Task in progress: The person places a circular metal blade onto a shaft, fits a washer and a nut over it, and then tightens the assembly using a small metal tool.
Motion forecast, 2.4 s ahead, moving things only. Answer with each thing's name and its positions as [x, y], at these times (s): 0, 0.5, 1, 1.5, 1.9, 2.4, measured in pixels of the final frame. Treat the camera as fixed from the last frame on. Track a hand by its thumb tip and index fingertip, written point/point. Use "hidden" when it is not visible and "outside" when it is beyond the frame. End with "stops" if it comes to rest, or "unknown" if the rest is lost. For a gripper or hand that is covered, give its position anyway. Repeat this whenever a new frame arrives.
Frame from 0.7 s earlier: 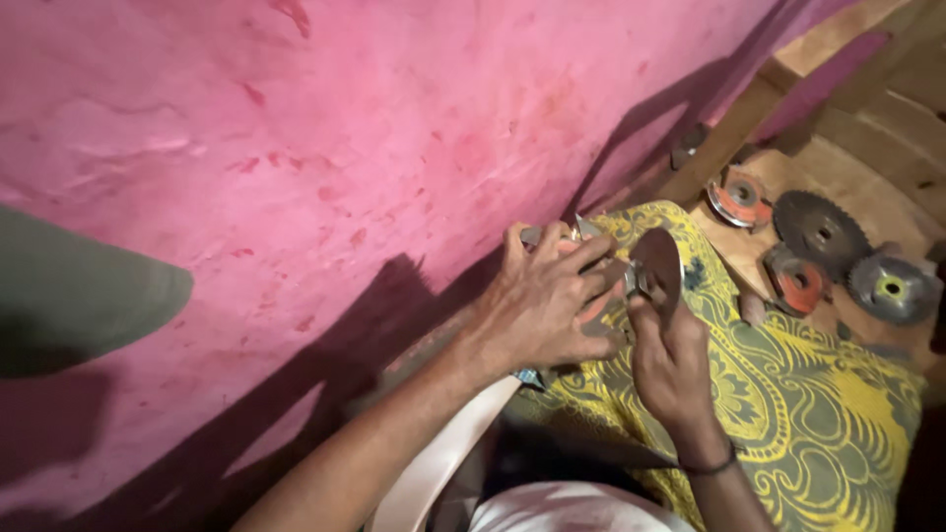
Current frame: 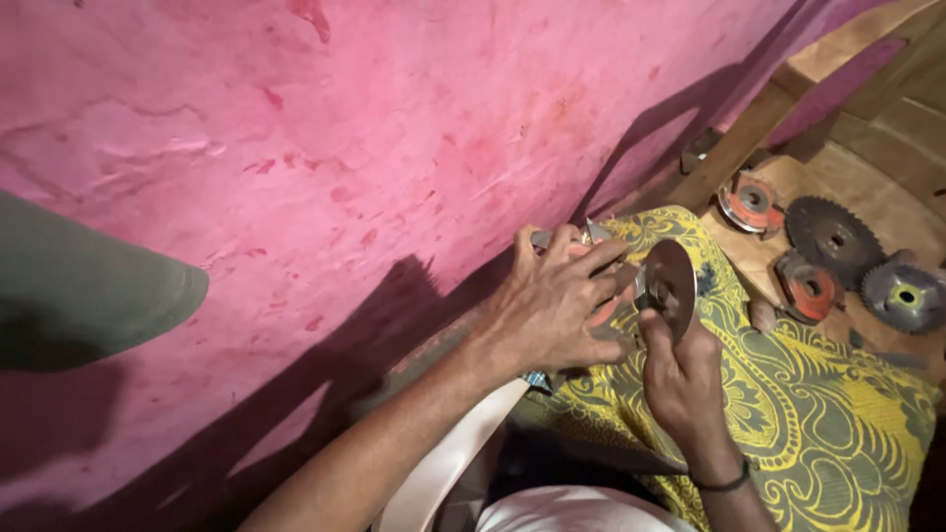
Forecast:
thin round metal disc blade: [668, 287] [666, 270] [662, 266] [667, 285] [665, 270] [667, 283]
right hand: [650, 302]/[643, 274] [649, 297]/[642, 273] [645, 303]/[636, 294] [646, 302]/[641, 274] [649, 306]/[642, 290] [647, 302]/[638, 277]

